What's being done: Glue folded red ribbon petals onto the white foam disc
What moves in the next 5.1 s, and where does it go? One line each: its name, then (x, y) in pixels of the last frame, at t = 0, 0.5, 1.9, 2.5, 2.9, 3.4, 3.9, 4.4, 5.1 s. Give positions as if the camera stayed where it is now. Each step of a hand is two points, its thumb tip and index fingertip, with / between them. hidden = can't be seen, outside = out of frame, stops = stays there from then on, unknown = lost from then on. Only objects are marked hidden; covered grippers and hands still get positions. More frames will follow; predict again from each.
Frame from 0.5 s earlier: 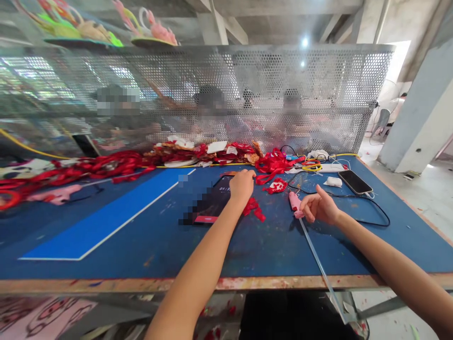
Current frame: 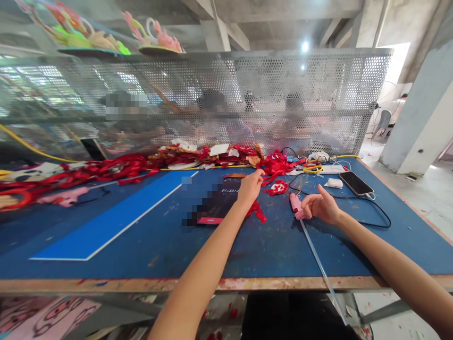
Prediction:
left hand: (259, 182)/(265, 175) (267, 183)/(268, 183) (268, 175)/(271, 171) (304, 204)/(306, 206) (310, 212)/(311, 211) (305, 220)/(311, 223) (309, 225)/(311, 222) (306, 234)/(312, 222) (305, 238)/(311, 221)
right hand: (317, 183)/(302, 209) (316, 183)/(302, 208) (316, 185)/(303, 207) (308, 191)/(308, 198) (308, 187)/(307, 195) unknown

